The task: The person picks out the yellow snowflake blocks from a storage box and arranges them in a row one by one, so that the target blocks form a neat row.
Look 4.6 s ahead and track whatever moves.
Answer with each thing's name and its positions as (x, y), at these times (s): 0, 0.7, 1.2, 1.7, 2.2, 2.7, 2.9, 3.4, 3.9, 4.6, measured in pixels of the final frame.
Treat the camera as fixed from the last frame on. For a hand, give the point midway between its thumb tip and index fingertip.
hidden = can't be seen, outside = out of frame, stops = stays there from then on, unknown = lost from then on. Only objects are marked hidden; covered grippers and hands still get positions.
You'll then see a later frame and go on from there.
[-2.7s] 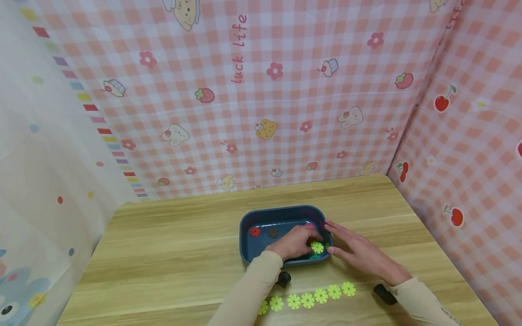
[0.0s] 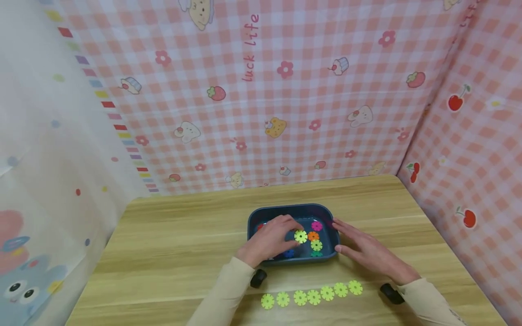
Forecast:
yellow snowflake block: (301, 236) (276, 246) (261, 260) (252, 272) (251, 289) (252, 298) stops
left hand: (299, 235) (275, 245) (260, 258) (252, 269) (252, 285) (254, 292) (253, 294) (251, 296) (253, 297) (278, 262)

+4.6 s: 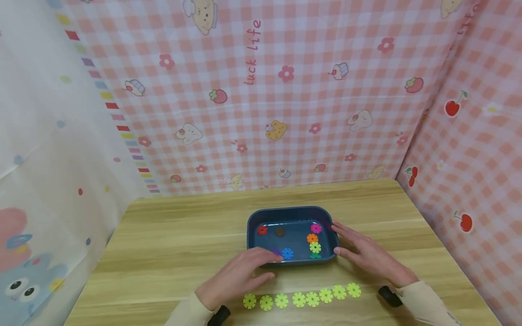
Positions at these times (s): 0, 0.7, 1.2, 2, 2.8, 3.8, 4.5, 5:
left hand: (277, 263) (306, 238) (311, 236) (321, 230) (315, 244) (314, 246) stops

